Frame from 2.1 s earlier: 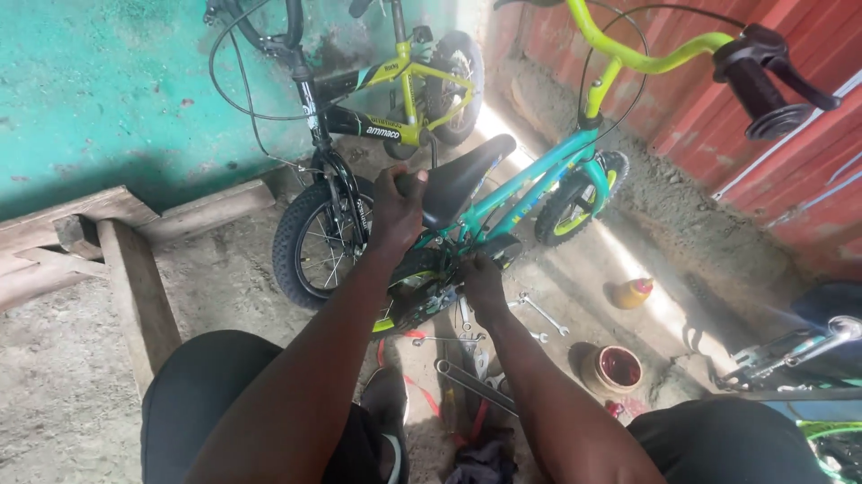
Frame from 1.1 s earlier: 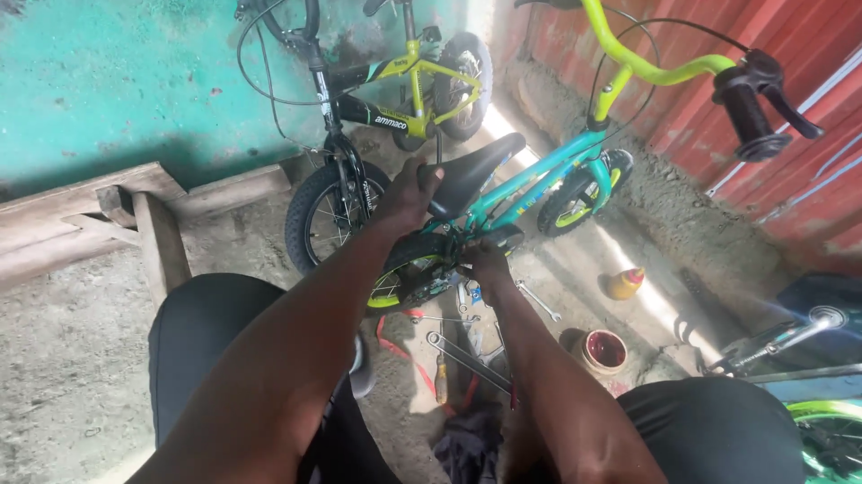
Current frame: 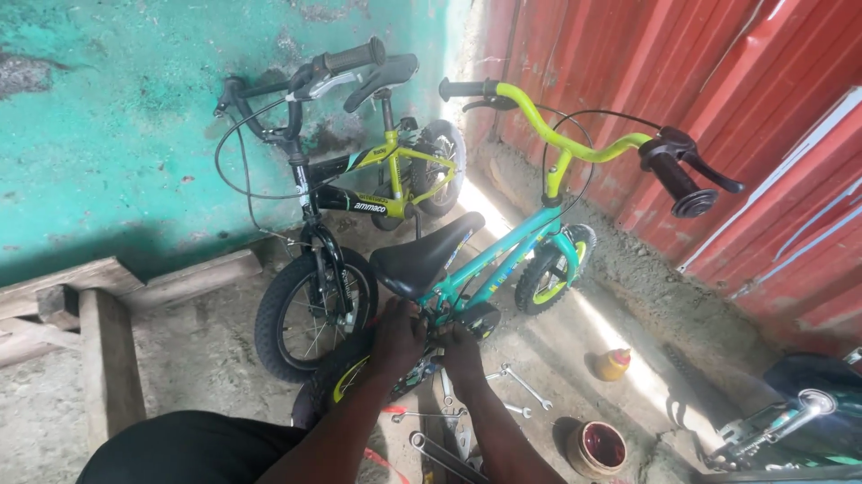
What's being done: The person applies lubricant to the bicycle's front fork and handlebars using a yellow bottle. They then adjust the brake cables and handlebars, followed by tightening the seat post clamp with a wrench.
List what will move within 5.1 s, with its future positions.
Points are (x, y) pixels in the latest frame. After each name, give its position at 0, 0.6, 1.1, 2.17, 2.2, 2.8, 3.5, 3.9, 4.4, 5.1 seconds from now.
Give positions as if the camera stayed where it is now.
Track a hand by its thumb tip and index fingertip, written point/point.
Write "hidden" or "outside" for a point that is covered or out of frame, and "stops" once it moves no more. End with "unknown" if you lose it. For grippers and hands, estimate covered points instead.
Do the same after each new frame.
left hand: (422, 325)/(416, 312) (439, 324)/(434, 309) (436, 327)/(441, 317) (435, 345)/(444, 328) (435, 345)/(444, 328) (440, 325)/(440, 332) (458, 349)/(447, 350) (442, 340)/(442, 330) (449, 327)/(439, 330) (445, 323)/(449, 321)
right hand: (441, 330)/(436, 337) (446, 324)/(441, 334) (450, 323)/(446, 333) (449, 317)/(445, 323) (448, 315)/(445, 324) (449, 316)/(453, 317) (459, 312)/(453, 318) (448, 315)/(445, 314) (442, 311)/(442, 311) (466, 280)/(465, 283)

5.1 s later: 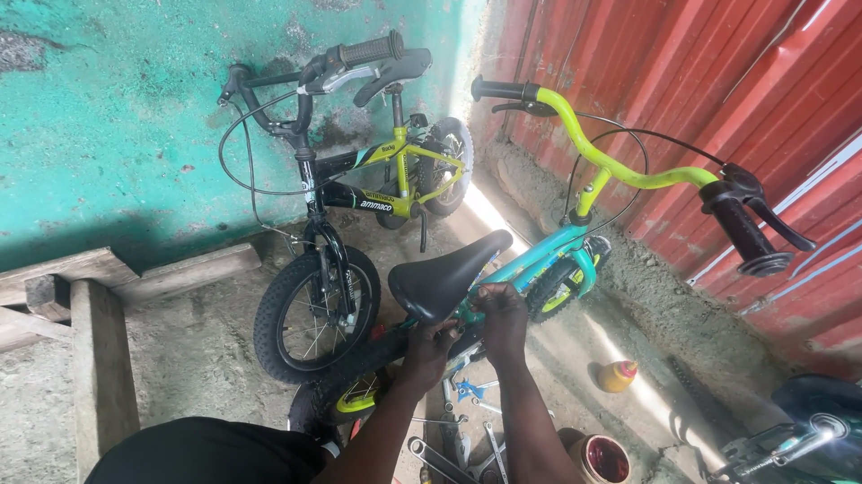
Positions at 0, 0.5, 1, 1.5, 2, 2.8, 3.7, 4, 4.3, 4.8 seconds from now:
left hand: (456, 331)/(459, 329) (457, 332)/(461, 328) (460, 335)/(459, 323) (458, 334)/(454, 320) (466, 337)/(460, 319) (466, 337)/(458, 317) (468, 349)/(455, 339) (461, 344)/(451, 343) (441, 343)/(438, 354) (456, 357)/(448, 366)
right hand: (480, 288)/(479, 291) (474, 296)/(473, 302) (485, 326)/(483, 327) (503, 307)/(504, 311) (469, 303)/(473, 313) (472, 308)/(474, 316) (466, 322)/(469, 327) (466, 328)/(468, 326) (481, 316)/(475, 317) (473, 310)/(471, 316)

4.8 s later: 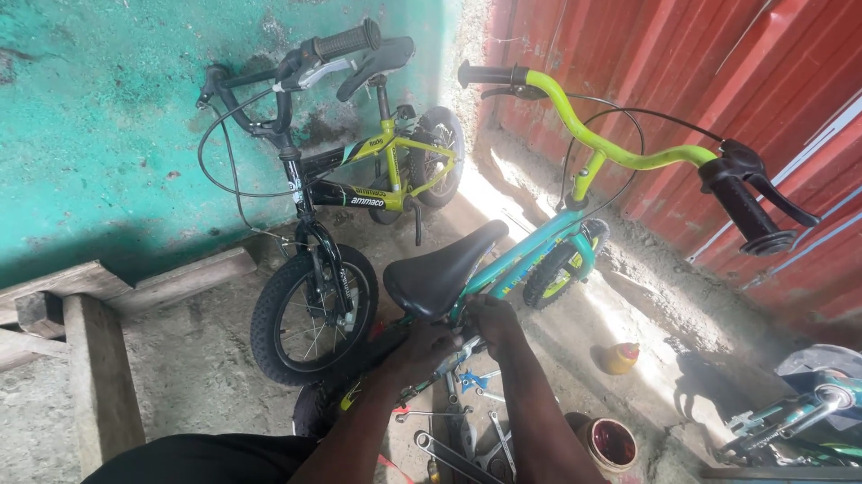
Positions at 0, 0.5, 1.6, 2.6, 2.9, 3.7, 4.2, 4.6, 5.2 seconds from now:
teal child's bicycle with lime handlebars: (496, 269) (498, 266) (499, 262) (498, 263) (500, 262) (500, 259) (497, 256) stops
left hand: (454, 348)/(447, 357) (453, 334)/(448, 352) (450, 316)/(449, 345) (460, 324)/(450, 347) (460, 321)/(454, 343) (458, 309)/(454, 333) (455, 308)/(448, 303) (457, 306)/(456, 306) (451, 296)/(452, 293)
right hand: (469, 300)/(467, 305) (473, 293)/(467, 303) (551, 230)/(547, 227) (509, 271)/(509, 266) (478, 283)/(470, 292) (468, 286)/(466, 293) (468, 279)/(463, 296) (470, 275)/(476, 288) (484, 278)/(481, 288)

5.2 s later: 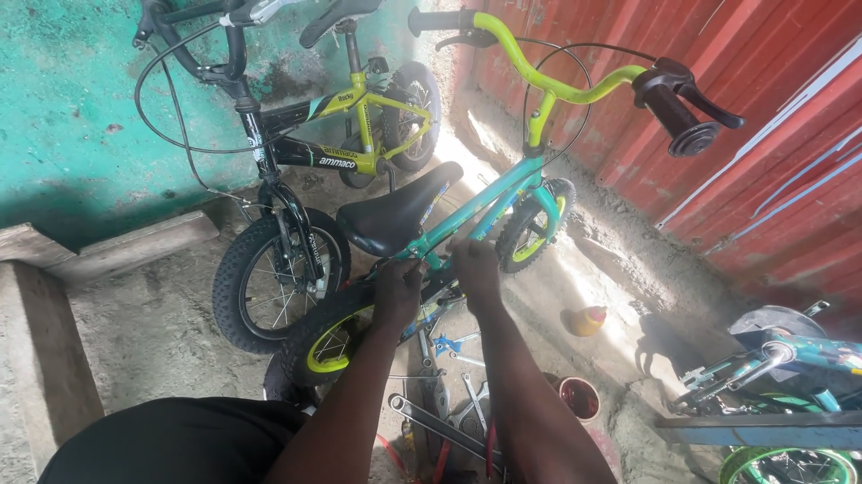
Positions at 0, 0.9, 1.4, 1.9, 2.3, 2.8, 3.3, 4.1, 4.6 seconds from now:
left hand: (421, 264)/(422, 261) (422, 269)/(427, 272) (422, 268)/(428, 273) (427, 271)/(427, 275) (423, 275)/(431, 282) (425, 274)/(429, 285) (423, 270)/(427, 284) (422, 284)/(426, 291) (424, 280)/(426, 294)
right hand: (455, 245)/(452, 255) (434, 257)/(438, 266) (420, 206)/(486, 176) (443, 245)/(451, 248) (440, 242)/(441, 254) (438, 247)/(441, 259) (447, 239)/(438, 250) (446, 251)/(440, 261) (439, 251)/(438, 266)

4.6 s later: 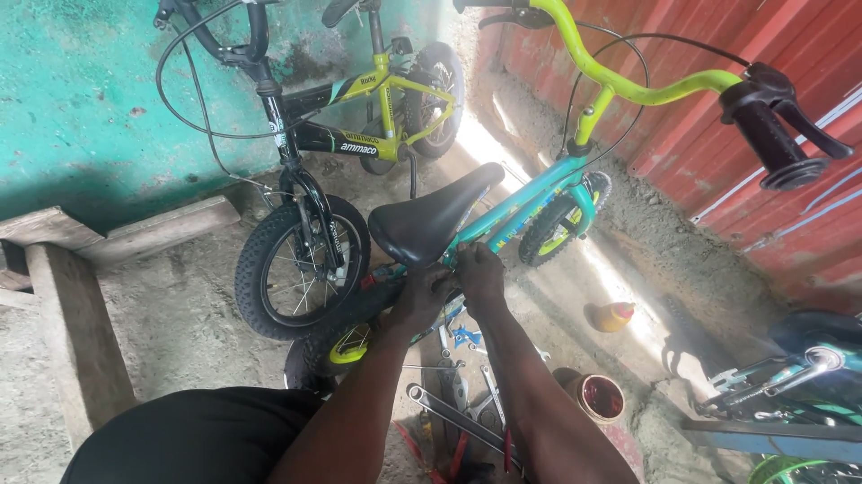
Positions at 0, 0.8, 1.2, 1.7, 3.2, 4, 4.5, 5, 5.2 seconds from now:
left hand: (451, 276)/(452, 291) (449, 273)/(451, 278) (443, 264)/(445, 283) (441, 261)/(448, 278) (409, 304)/(392, 252) (414, 302)/(404, 272) (419, 304)/(413, 299) (418, 295)/(411, 296) (420, 305)/(406, 290)
right hand: (465, 245)/(464, 261) (475, 238)/(460, 247) (468, 237)/(452, 249) (466, 270)/(456, 276) (439, 307)/(435, 307) stops

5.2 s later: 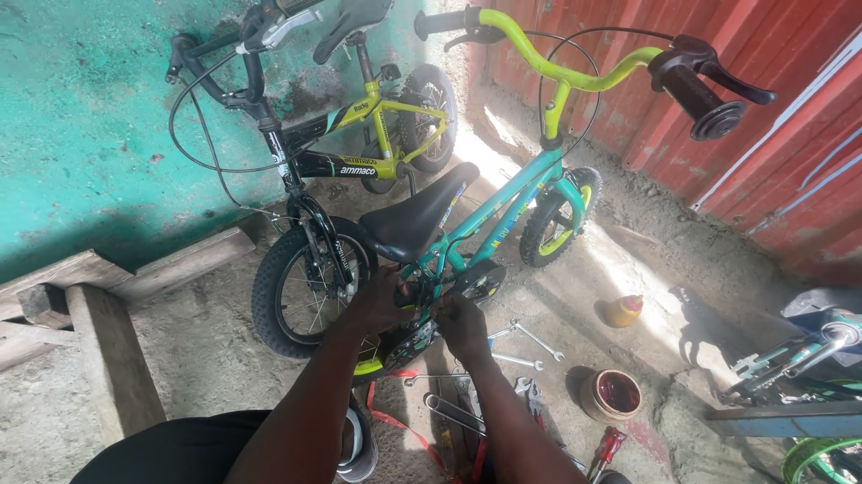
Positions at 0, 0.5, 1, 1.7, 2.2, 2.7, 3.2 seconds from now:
teal child's bicycle with lime handlebars: (482, 218) (481, 214) (482, 211) (452, 256) (440, 275) (431, 285) (461, 284)
left hand: (420, 309)/(406, 296) (414, 306)/(411, 301) (412, 303)/(407, 298) (403, 309)/(401, 308) (401, 310)/(398, 310) (406, 318)/(402, 317) (385, 356)/(359, 347)
right hand: (436, 312)/(437, 311) (442, 311)/(440, 308) (446, 305)/(443, 307) (420, 279)/(447, 259) (415, 396)/(417, 392) (415, 387)/(410, 383) (407, 400)/(400, 407)

